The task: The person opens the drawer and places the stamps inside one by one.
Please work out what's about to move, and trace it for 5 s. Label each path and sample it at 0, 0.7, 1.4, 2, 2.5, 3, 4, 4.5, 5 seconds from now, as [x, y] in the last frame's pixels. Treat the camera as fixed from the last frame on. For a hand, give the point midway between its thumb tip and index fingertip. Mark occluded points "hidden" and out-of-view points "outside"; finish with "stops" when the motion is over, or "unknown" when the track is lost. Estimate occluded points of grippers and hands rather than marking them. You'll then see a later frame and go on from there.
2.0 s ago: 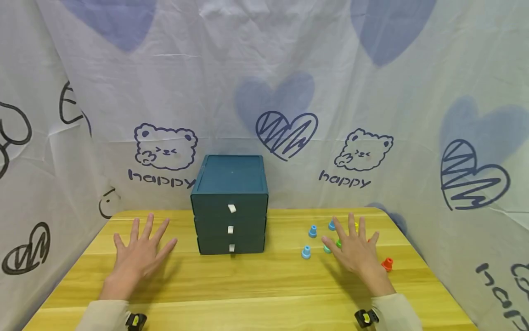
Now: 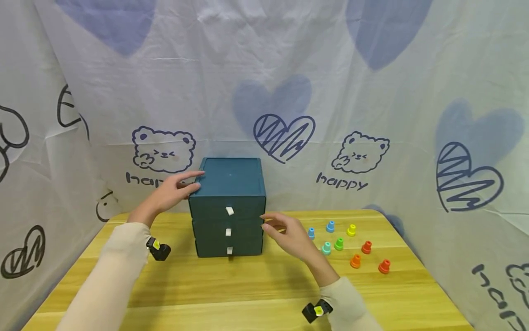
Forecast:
teal plastic drawer with white pull tab: [227, 208] [227, 208] [227, 209] [227, 210] [226, 217] [225, 224] [223, 236] [223, 243] [222, 249]
right hand: [259, 219] [239, 214] [227, 209] [226, 212] [226, 219] [225, 227] [223, 241] [223, 248] [221, 254]

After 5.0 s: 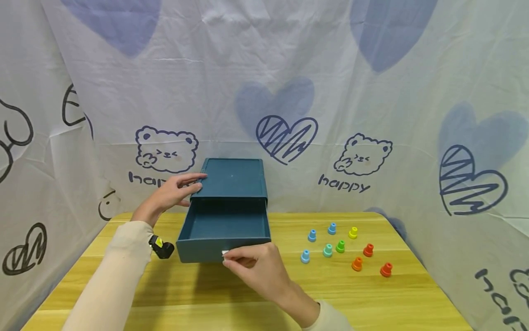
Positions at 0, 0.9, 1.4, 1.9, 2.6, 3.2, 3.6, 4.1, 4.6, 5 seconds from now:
right hand: [223, 255] [253, 247] [293, 229] [298, 244] [300, 248] [300, 249] [301, 250] [301, 250] [300, 249] [297, 246]

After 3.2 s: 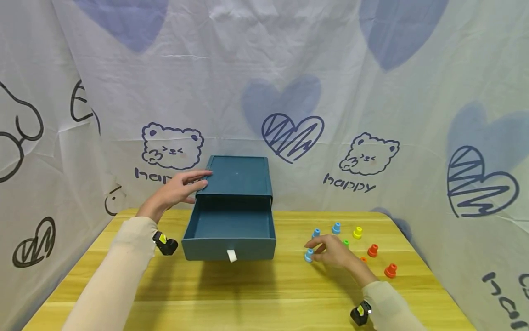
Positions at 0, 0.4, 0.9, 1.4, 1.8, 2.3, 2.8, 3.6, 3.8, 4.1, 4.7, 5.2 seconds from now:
light blue stamp: [309, 256] [309, 256] [309, 256] [307, 256] [306, 255] [308, 251] [310, 247] [305, 237] [305, 235] [302, 230] [298, 221] [293, 213]
right hand: [304, 248] [305, 249] [305, 249] [304, 248] [301, 245] [303, 243] [304, 240] [300, 230] [300, 228] [297, 224] [293, 215] [289, 206]

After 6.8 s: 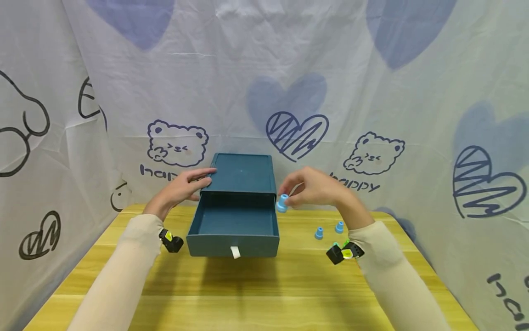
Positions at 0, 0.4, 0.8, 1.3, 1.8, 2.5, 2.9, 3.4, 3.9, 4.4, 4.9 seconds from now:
light blue stamp: [282, 203] [270, 202] [260, 198] [246, 199] [237, 200] [228, 204] [224, 207] [215, 230] stops
right hand: [280, 200] [270, 198] [258, 193] [245, 192] [235, 194] [226, 198] [222, 202] [220, 205] [231, 197] [254, 198] [278, 198]

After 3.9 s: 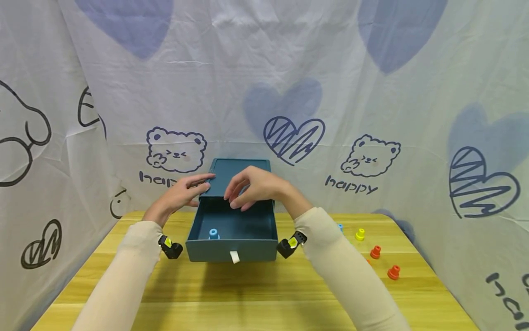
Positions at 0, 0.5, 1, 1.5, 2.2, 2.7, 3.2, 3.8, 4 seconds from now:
right hand: [229, 201] [252, 201] [276, 201] [295, 210] [313, 228] [320, 234] [327, 236] [328, 242] [328, 243]

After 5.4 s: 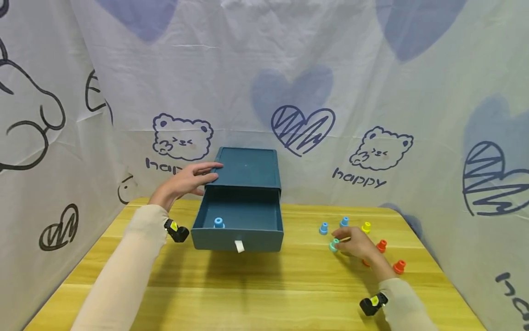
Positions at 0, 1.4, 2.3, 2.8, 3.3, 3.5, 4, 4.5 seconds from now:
mint green stamp: [334, 246] [333, 244] [327, 236] [327, 227] [326, 216] [323, 214] [309, 210] [293, 204]
right hand: [328, 237] [328, 239] [320, 229] [320, 222] [319, 210] [316, 208] [303, 205] [288, 199]

